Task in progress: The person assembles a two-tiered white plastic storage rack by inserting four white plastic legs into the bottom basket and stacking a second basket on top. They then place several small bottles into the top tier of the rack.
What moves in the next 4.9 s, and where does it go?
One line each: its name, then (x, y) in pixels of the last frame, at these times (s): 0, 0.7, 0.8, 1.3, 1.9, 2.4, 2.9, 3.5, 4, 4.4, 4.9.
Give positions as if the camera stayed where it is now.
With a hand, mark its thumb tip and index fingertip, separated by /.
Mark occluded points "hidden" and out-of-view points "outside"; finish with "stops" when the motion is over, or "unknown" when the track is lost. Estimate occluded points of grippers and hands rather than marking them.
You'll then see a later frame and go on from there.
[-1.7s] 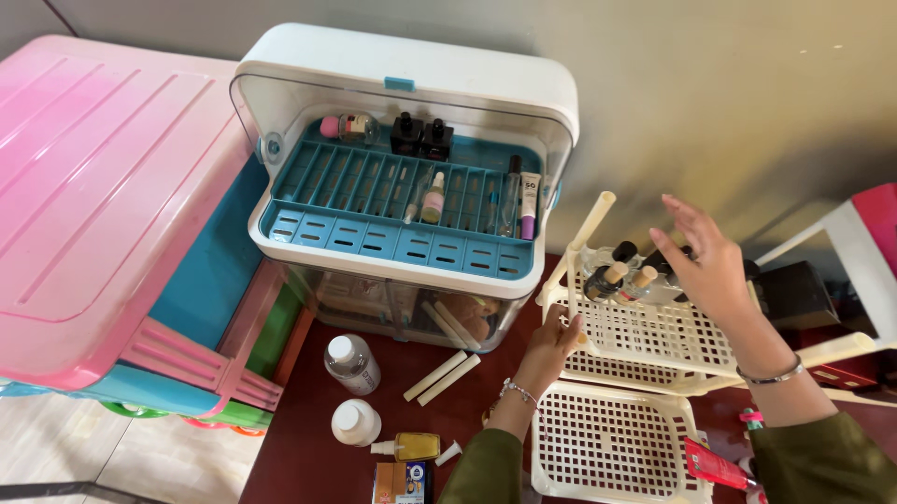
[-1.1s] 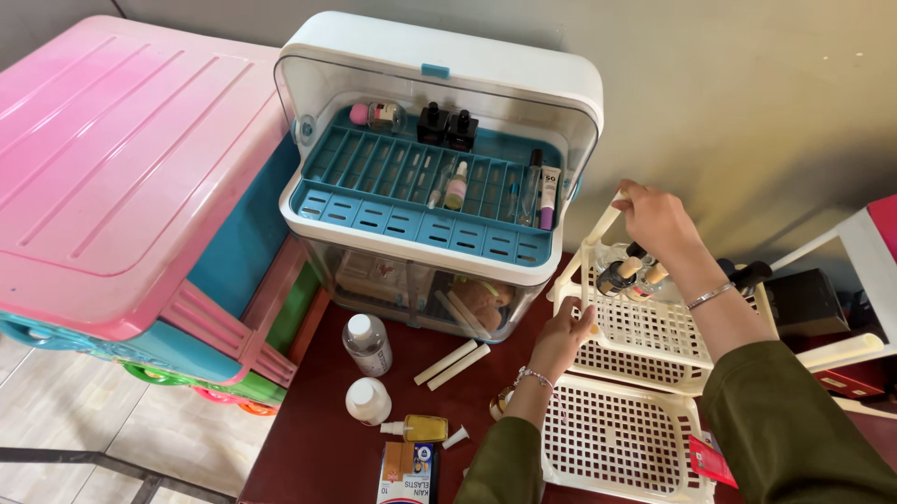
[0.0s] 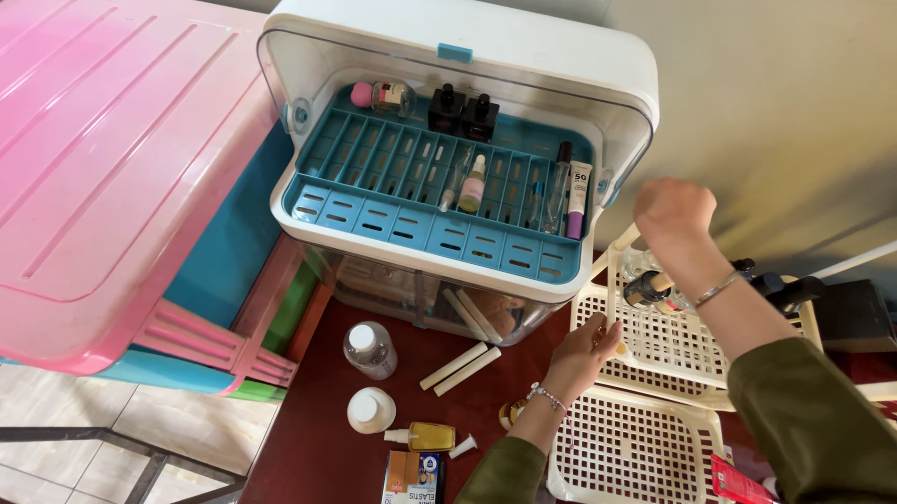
white plastic rack leg: (629, 235) (627, 239) (628, 240) (641, 228) stops
white plastic rack leg: (467, 371) (467, 371) (467, 371) (467, 371) (467, 371) (467, 371) (465, 369) (720, 440) outside outside (871, 278)
left hand: (622, 325)/(607, 342) (624, 328)/(601, 343) (625, 329)/(601, 343) (624, 329)/(598, 341) (626, 329)/(601, 336) (554, 333)/(550, 337) (461, 376)/(450, 374) (686, 450)/(680, 420) (694, 367)/(693, 337) (691, 365)/(683, 354) (699, 365)/(692, 352)
right hand: (654, 202)/(655, 212) (640, 200)/(638, 207) (645, 199)/(642, 206) (649, 237)/(645, 213) (655, 222)/(648, 211) (664, 240)/(706, 189) (777, 315)/(787, 290) (678, 436)/(668, 404) outside (864, 297)/(862, 291) (831, 279)/(832, 271)

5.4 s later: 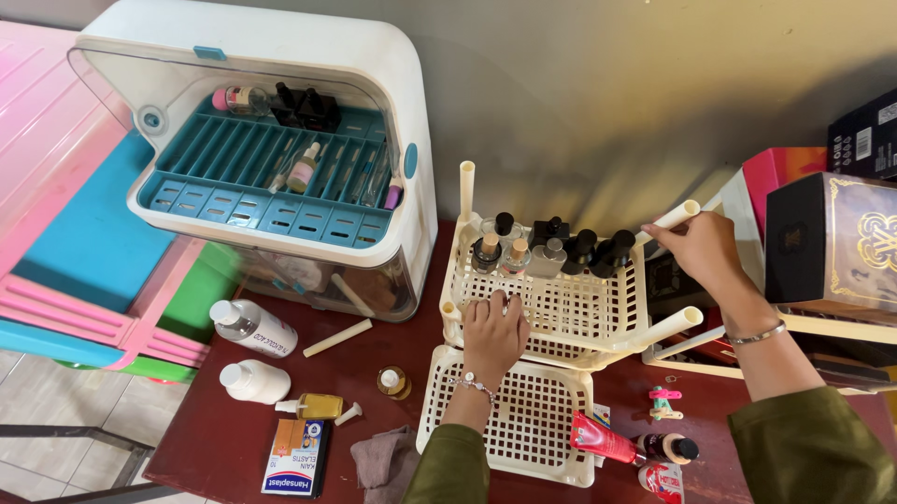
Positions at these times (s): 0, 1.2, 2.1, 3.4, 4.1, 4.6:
white plastic rack leg: (669, 221) (663, 210) (655, 208) (660, 209) stops
right hand: (649, 229)/(660, 231) (633, 208)/(652, 205) (655, 174)/(659, 204) (647, 180)/(665, 212) (643, 201)/(665, 226) (656, 186)/(662, 209)

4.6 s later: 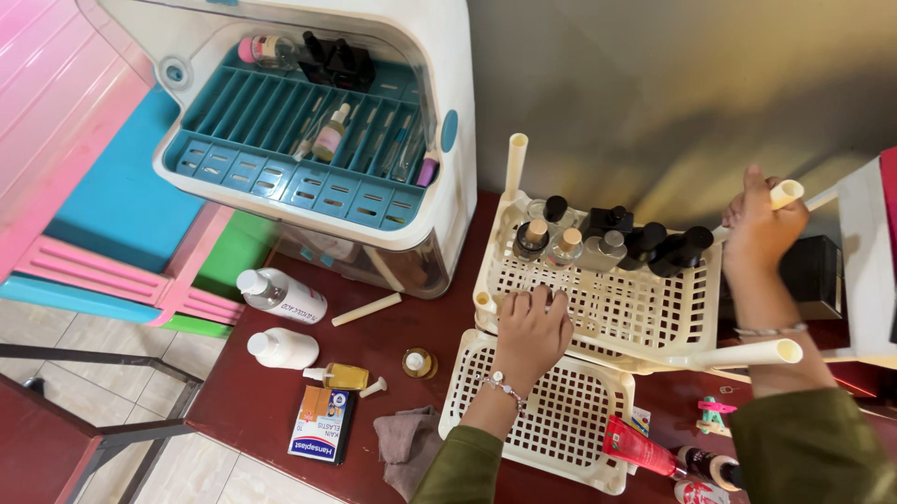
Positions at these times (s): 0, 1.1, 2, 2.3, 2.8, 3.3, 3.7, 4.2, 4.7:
right hand: (754, 168)/(758, 199) (746, 211)/(756, 185) (750, 208)/(755, 195) (749, 210)/(763, 177) (741, 201)/(754, 187) (745, 204)/(755, 188) (742, 209)/(755, 176) (739, 203)/(749, 196) (736, 207)/(746, 192)

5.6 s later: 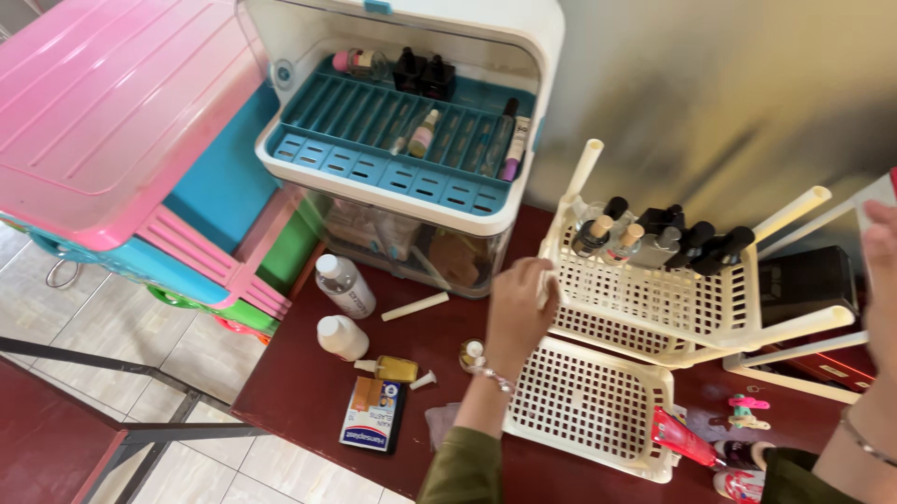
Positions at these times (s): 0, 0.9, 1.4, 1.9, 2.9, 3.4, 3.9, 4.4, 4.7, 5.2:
white plastic rack leg: (415, 307) (419, 304) (456, 286) (593, 272) (582, 265) (583, 262) (574, 266) (578, 262) (580, 261) (574, 258)
left hand: (555, 284)/(547, 271) (399, 320)/(398, 308) (431, 308)/(427, 291) (552, 302)/(546, 262) (554, 302)/(554, 255) stops
right hand: (847, 236)/(849, 213) (584, 331)/(596, 304) (585, 329)/(598, 306) (584, 265)/(586, 253) (566, 261)/(576, 254) (565, 259)/(575, 253) (554, 257)/(570, 256) (556, 250)/(577, 256) (555, 248)/(579, 253) (558, 229)/(566, 258)

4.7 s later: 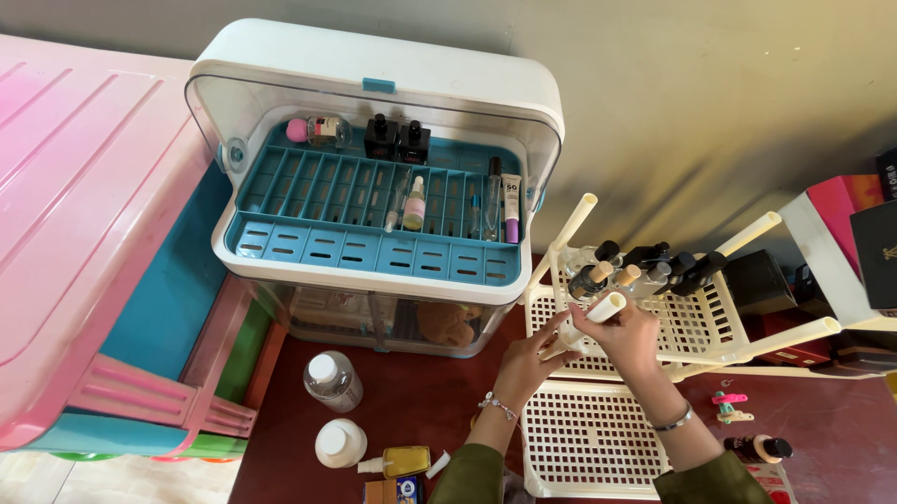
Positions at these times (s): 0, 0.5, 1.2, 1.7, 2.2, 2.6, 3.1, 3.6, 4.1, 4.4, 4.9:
left hand: (582, 360)/(566, 310) (582, 360)/(567, 310) (568, 359)/(549, 311) (561, 276)/(565, 297) (561, 279)/(565, 299) (562, 289)/(564, 293) (561, 277)/(568, 291) (560, 281)/(563, 304) (560, 274)/(560, 298) (559, 276)/(561, 288) (559, 280)/(559, 295)
right hand: (573, 308)/(595, 309) (577, 291)/(591, 318) (589, 294)/(598, 319) (598, 285)/(619, 320) (610, 288)/(602, 324) (608, 276)/(623, 315) (641, 285)/(612, 318) (616, 272)/(614, 326) (627, 278)/(600, 313) (596, 272)/(607, 322) (630, 283)/(597, 318)

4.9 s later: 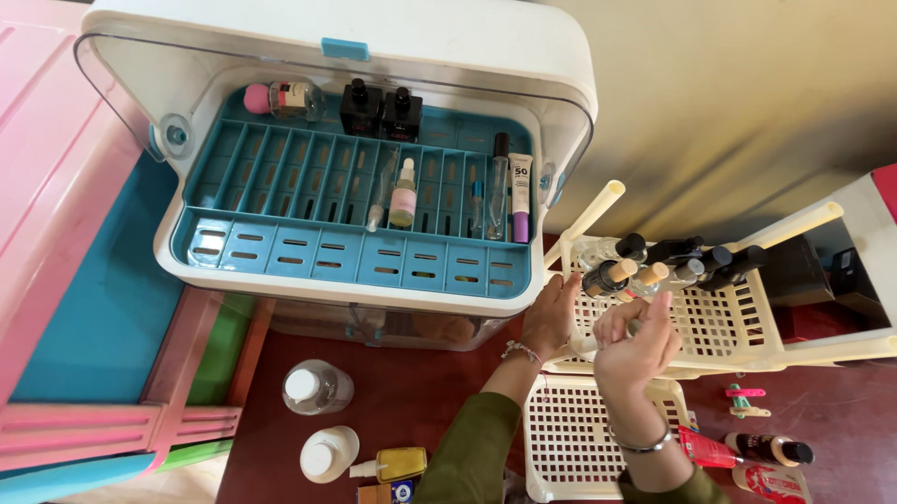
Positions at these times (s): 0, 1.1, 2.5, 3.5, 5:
empty white plastic lattice basket: (611, 438) (611, 438) (611, 438) (616, 456) outside
left hand: (577, 280)/(575, 294) (579, 279)/(577, 297) (581, 282)/(569, 288) (551, 469)/(530, 449) outside
right hand: (670, 299)/(627, 338) (634, 287)/(619, 336) (599, 353)/(597, 336) (684, 429)/(697, 426) outside/(838, 475)

